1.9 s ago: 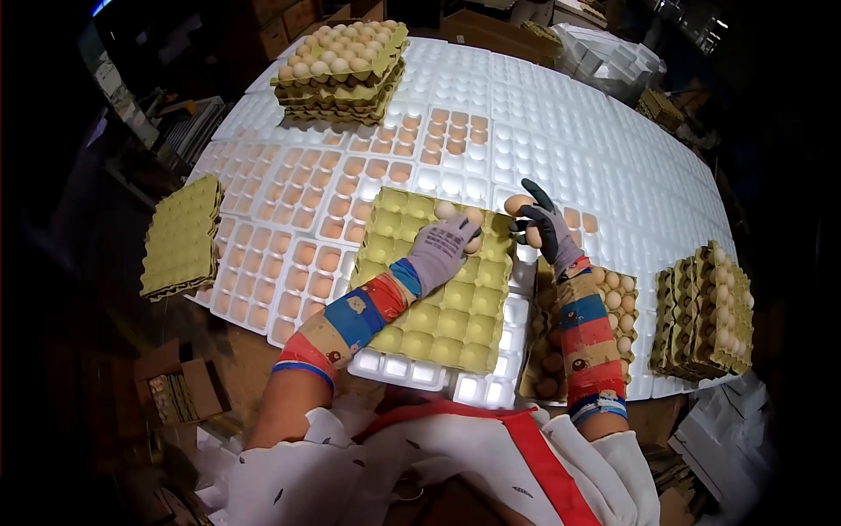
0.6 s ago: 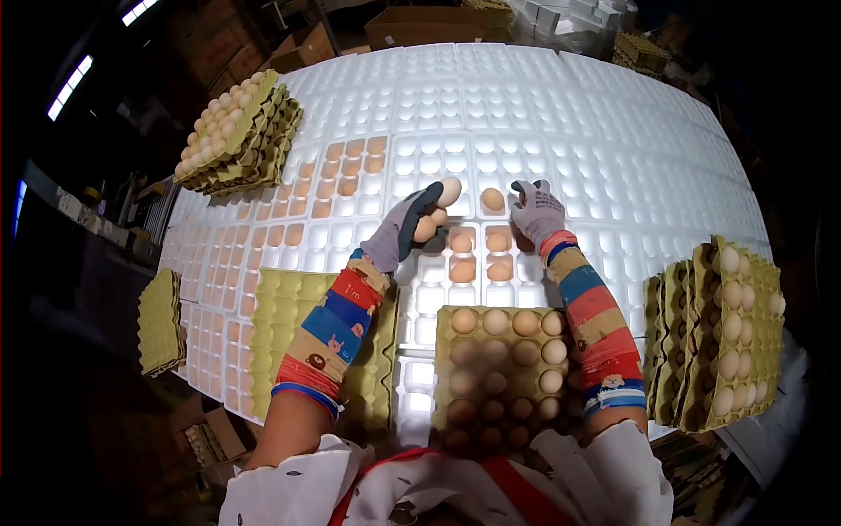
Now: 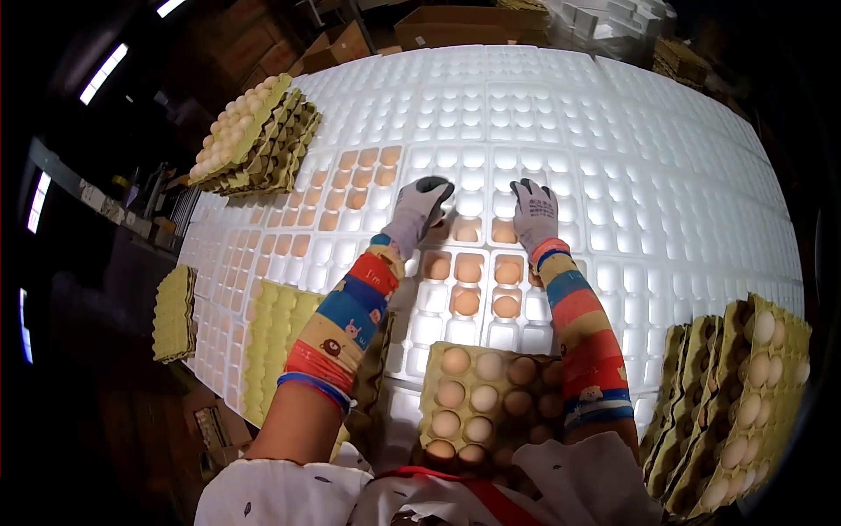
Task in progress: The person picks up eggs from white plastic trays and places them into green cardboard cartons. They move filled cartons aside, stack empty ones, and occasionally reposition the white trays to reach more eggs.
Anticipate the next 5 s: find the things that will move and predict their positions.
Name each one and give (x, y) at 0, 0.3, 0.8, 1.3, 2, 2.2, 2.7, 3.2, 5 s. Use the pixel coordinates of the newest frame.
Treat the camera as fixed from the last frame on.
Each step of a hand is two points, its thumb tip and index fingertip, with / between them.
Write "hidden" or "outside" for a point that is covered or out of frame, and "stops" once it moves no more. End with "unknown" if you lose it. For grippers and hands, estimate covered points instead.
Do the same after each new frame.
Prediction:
green cardboard egg carton: (300, 355) (300, 355) (327, 362) (170, 315) stops
handful of eggs: hidden hidden hidden hidden (259, 388) (257, 391) (252, 397) (283, 410) (355, 220)
handful of eggs: hidden hidden hidden hidden (262, 425) (262, 425) (282, 448) (280, 412) (378, 223)
left hand: (450, 187)/(448, 187) (491, 209)/(483, 186) (257, 377)/(255, 361) (140, 353)/(139, 347) (175, 350)/(168, 332) (240, 421)/(231, 397) (250, 414)/(243, 389) (278, 426)/(275, 405) (362, 207)/(368, 198)
right hand: (519, 201)/(512, 184) (519, 198)/(515, 185) (386, 359)/(397, 331) (250, 421)/(265, 399) (303, 451)/(309, 433) (299, 411)/(301, 396) (295, 431)/(306, 422) (306, 409)/(302, 390) (386, 206)/(382, 186)

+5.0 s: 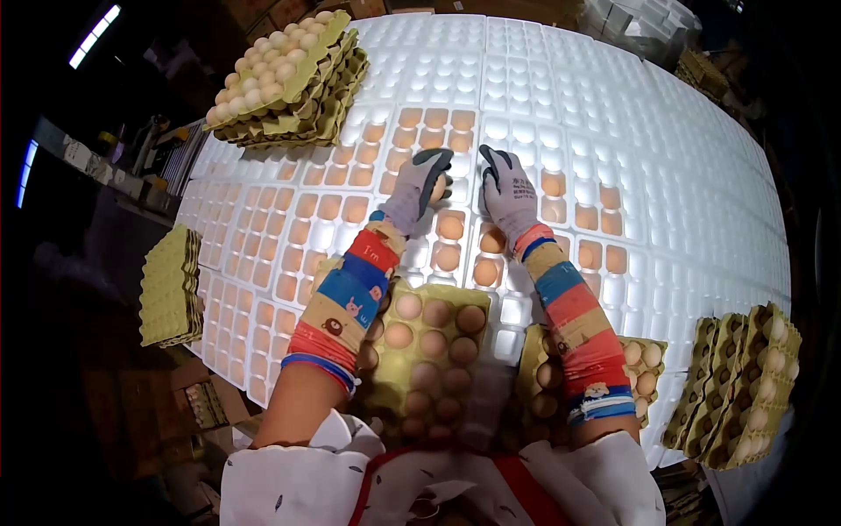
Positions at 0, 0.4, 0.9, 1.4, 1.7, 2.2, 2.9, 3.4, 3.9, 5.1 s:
handful of eggs: (438, 187) (447, 227) (447, 227) (447, 227) hidden hidden hidden hidden hidden hidden
handful of eggs: (494, 197) (484, 244) hidden hidden hidden hidden hidden hidden hidden hidden
handful of eggs: hidden (453, 315) (424, 308) (422, 346) (369, 304) (400, 300) (415, 209) (375, 234) (356, 243) hidden
handful of eggs: hidden hidden (347, 362) (345, 323) (270, 329) (330, 306) (373, 206) (321, 223) hidden hidden
handful of eggs: hidden hidden hidden hidden hidden hidden hidden hidden (354, 289) (342, 366)
left hand: (452, 173)/(454, 164) (423, 204)/(425, 180) (347, 375)/(354, 359) (348, 340)/(346, 320) (276, 339)/(290, 302) (329, 354)/(330, 347) (373, 216)/(373, 194) (328, 202)/(343, 193) (304, 303)/(308, 286) (287, 339)/(294, 308)
right hand: (487, 177)/(483, 155) (471, 186)/(470, 170) (410, 302)/(410, 299) (391, 339)/(389, 312) (362, 320)/(372, 293) (428, 271)/(376, 273) (408, 196)/(416, 177) (387, 243)/(373, 218) (338, 300)/(346, 278) (324, 389)/(330, 369)

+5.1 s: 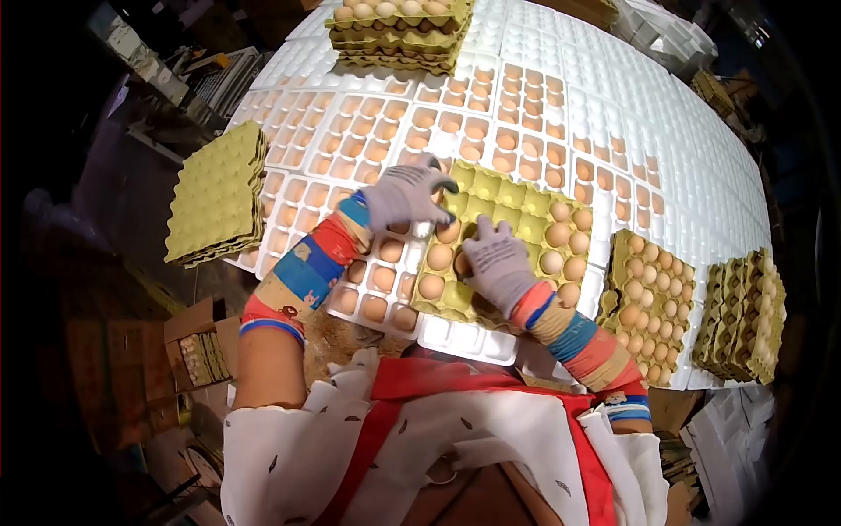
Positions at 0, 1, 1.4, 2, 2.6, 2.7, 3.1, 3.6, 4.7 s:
handful of eggs: (468, 260) (610, 188) (588, 131) (588, 124) (599, 136) stops
handful of eggs: (440, 204) (445, 127) (442, 137) (568, 99) hidden hidden hidden hidden hidden
handful of eggs: hidden hidden hidden hidden (552, 232) (552, 232) (560, 190) (558, 222) (579, 175)
handful of eggs: hidden hidden hidden hidden (585, 223) (593, 206) (585, 243) (599, 260) (645, 192)
left hand: (446, 214)/(453, 187) (450, 130)/(440, 119) (445, 146)/(447, 129) (580, 89)/(580, 90) (592, 155)/(593, 145) (576, 198)/(587, 183) (568, 185)/(571, 167) (567, 232)/(572, 207) (593, 160)/(600, 165)
right hand: (470, 273)/(479, 250) (614, 171)/(608, 173) (590, 127)/(597, 121) (592, 105)/(591, 90) (585, 221)/(585, 200) (598, 214)/(597, 197) (581, 247)/(582, 228) (595, 272)/(595, 254) (663, 181)/(640, 174)

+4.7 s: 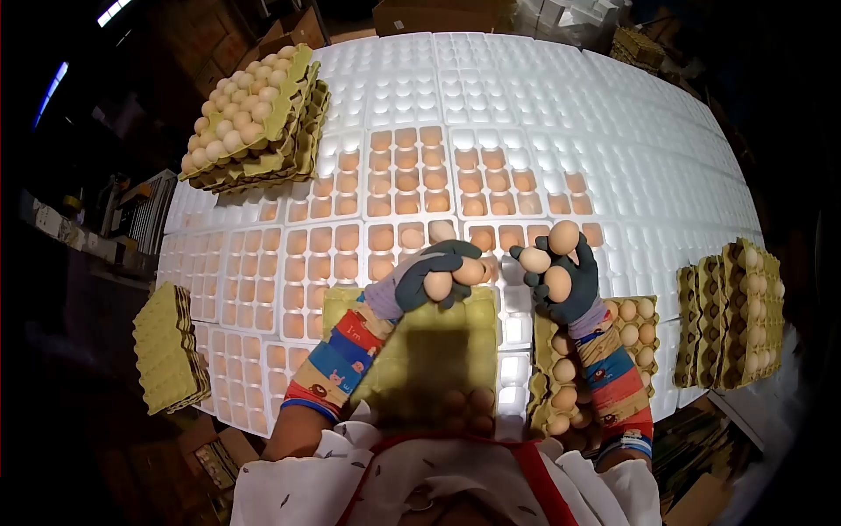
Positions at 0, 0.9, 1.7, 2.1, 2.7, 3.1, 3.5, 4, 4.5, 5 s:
handful of eggs: (453, 276) (462, 129) (440, 201) (430, 201) hidden hidden hidden hidden hidden hidden
handful of eggs: (553, 259) (529, 134) (512, 143) (512, 143) hidden hidden hidden hidden hidden hidden
pale cracked egg: hidden hidden hidden (347, 218) (409, 280) (345, 253) (318, 300) (361, 343) stops
handful of eggs: hidden hidden hidden hidden hidden hidden hidden (439, 419) (423, 410) (446, 435)
handful of eggs: hidden hidden hidden hidden hidden hidden hidden (474, 412) (476, 412) (532, 443)
left hand: (455, 266)/(475, 258) (466, 126)/(461, 118) (442, 241)/(452, 200) (351, 228)/(353, 202) (395, 304)/(379, 255) (348, 275)/(333, 241) (325, 318)/(309, 283) (402, 405)/(399, 381) (419, 418)/(431, 390) (446, 444)/(449, 415)
right hand: (577, 233)/(540, 239) (523, 140)/(531, 129) (526, 129)/(523, 115) (487, 225)/(482, 207) (418, 289)/(396, 309) (422, 303)/(410, 300) (470, 313)/(458, 303) (480, 407)/(489, 384) (484, 420)/(492, 391) (532, 424)/(521, 407)

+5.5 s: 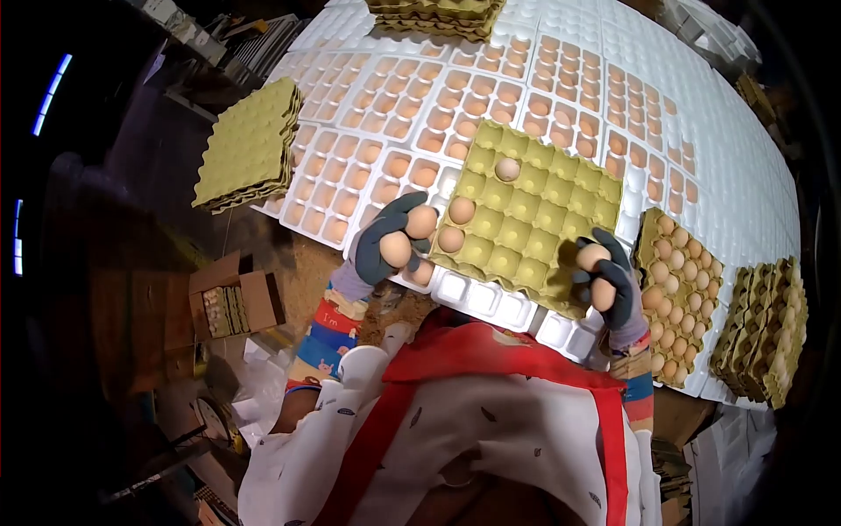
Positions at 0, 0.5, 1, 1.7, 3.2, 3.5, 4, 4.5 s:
green cardboard egg carton: (527, 213) (527, 213) (527, 213) (527, 213) (525, 215) (496, 206) (665, 128) (725, 174)
pale cracked egg: (507, 168) (507, 168) (507, 168) (507, 168) (499, 168) (461, 152) (638, 69) (718, 143)
handful of eggs: (409, 235) (432, 215) (519, 164) (701, 194) hidden hidden hidden hidden
handful of eggs: (598, 274) (476, 189) (628, 234) (710, 208) hidden hidden hidden hidden
left hand: (419, 239)/(421, 202) (436, 257)/(445, 223) (497, 133)/(545, 150) (701, 196)/(697, 182) (472, 206)/(451, 177) (414, 186)/(413, 171) (639, 118)/(634, 111) (738, 203)/(737, 189)
right hand: (595, 265)/(585, 238) (484, 195)/(486, 182) (659, 227)/(630, 204) (709, 211)/(708, 195) (593, 260)/(623, 226) (574, 258)/(604, 231) (697, 349)/(711, 330) (713, 324)/(721, 322)

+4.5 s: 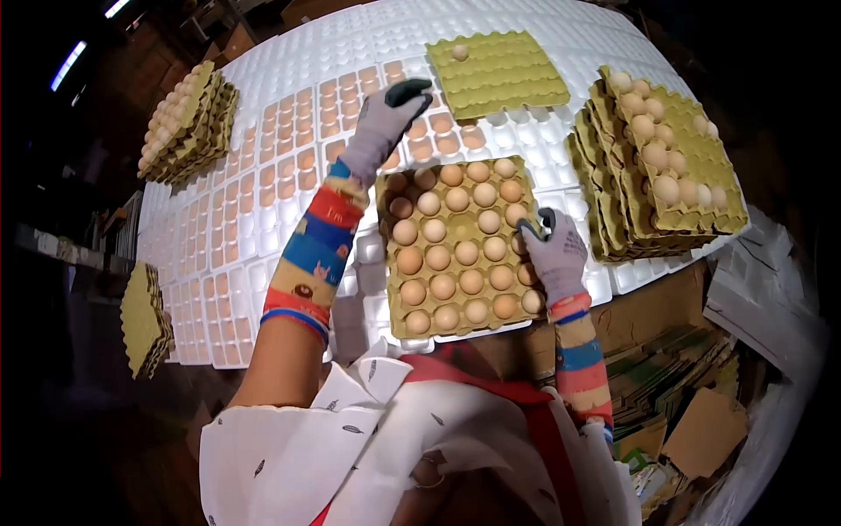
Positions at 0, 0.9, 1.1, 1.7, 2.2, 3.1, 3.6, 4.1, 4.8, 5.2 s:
handful of eggs: hidden (405, 241) (400, 233) (455, 237) (315, 270) (244, 227) hidden hidden hidden hidden
handful of eggs: (520, 230) (520, 220) (489, 231) (479, 236) (424, 225) (269, 212) hidden hidden hidden hidden
handful of eggs: hidden hidden hidden hidden hidden hidden (411, 307) (411, 307) (383, 321) (366, 308)
handful of eggs: hidden hidden hidden hidden hidden hidden (453, 298) (474, 289) (477, 314) (449, 305)
left hand: (420, 101)/(420, 88) (408, 252)/(403, 216) (396, 244)/(388, 213) (441, 257)/(443, 247) (291, 257)/(315, 246) (245, 218)/(242, 207) (258, 269)/(257, 249) (365, 318)/(371, 285) (393, 317)/(394, 299) (376, 313)/(381, 271)
right hand: (521, 230)/(543, 216) (501, 208)/(502, 198) (477, 226)/(494, 207) (480, 259)/(475, 238) (408, 235)/(407, 199) (259, 206)/(263, 189) (269, 219)/(270, 198) (460, 276)/(481, 269) (478, 316)/(473, 287) (456, 327)/(449, 308)

